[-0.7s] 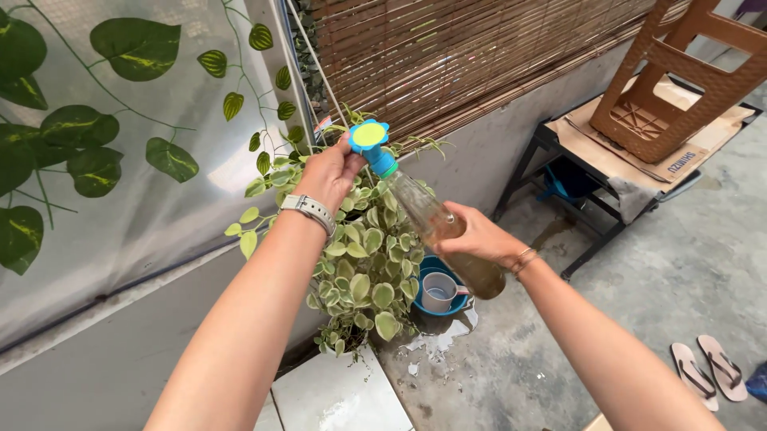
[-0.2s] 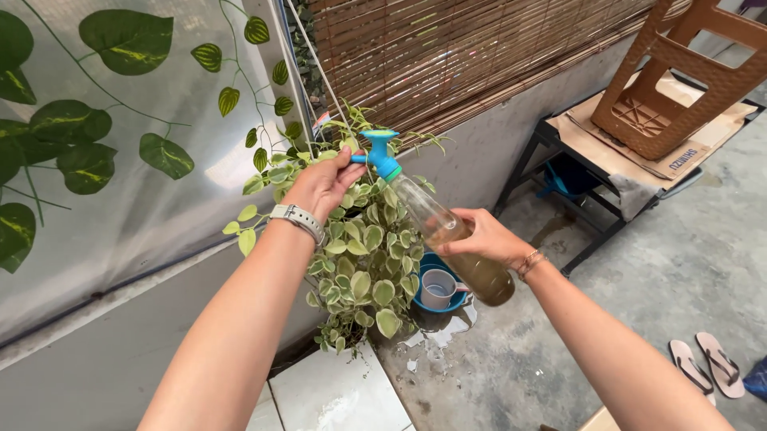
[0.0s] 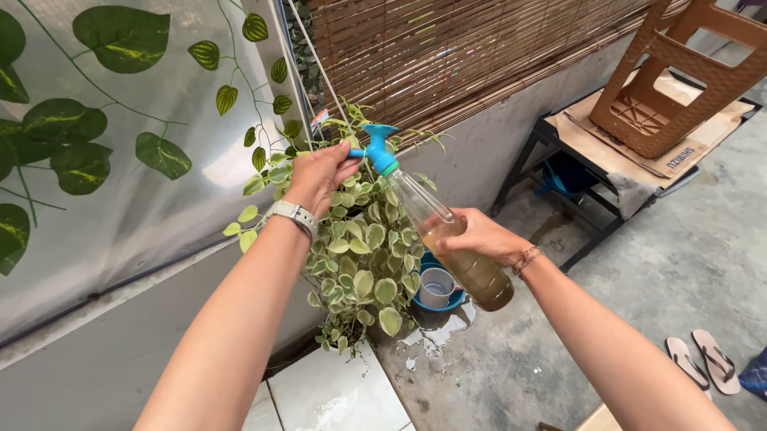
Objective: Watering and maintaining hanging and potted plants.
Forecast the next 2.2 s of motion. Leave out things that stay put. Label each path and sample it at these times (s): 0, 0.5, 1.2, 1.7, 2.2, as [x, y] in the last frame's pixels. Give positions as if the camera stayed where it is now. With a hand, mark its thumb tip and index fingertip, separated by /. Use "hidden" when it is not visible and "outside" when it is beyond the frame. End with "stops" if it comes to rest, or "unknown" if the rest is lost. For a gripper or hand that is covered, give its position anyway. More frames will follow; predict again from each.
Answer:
clear plastic bottle with blue sprinkler nozzle: [440, 230] [444, 228] [470, 238] stops
left hand: [345, 142]/[350, 146] [357, 158]/[346, 176] [372, 212]/[380, 217] [354, 234]/[349, 220] [352, 236]/[373, 223]
right hand: [440, 245]/[423, 228] [444, 255]/[435, 233] [462, 259]/[471, 225] [471, 269]/[479, 227] [471, 267]/[481, 225]

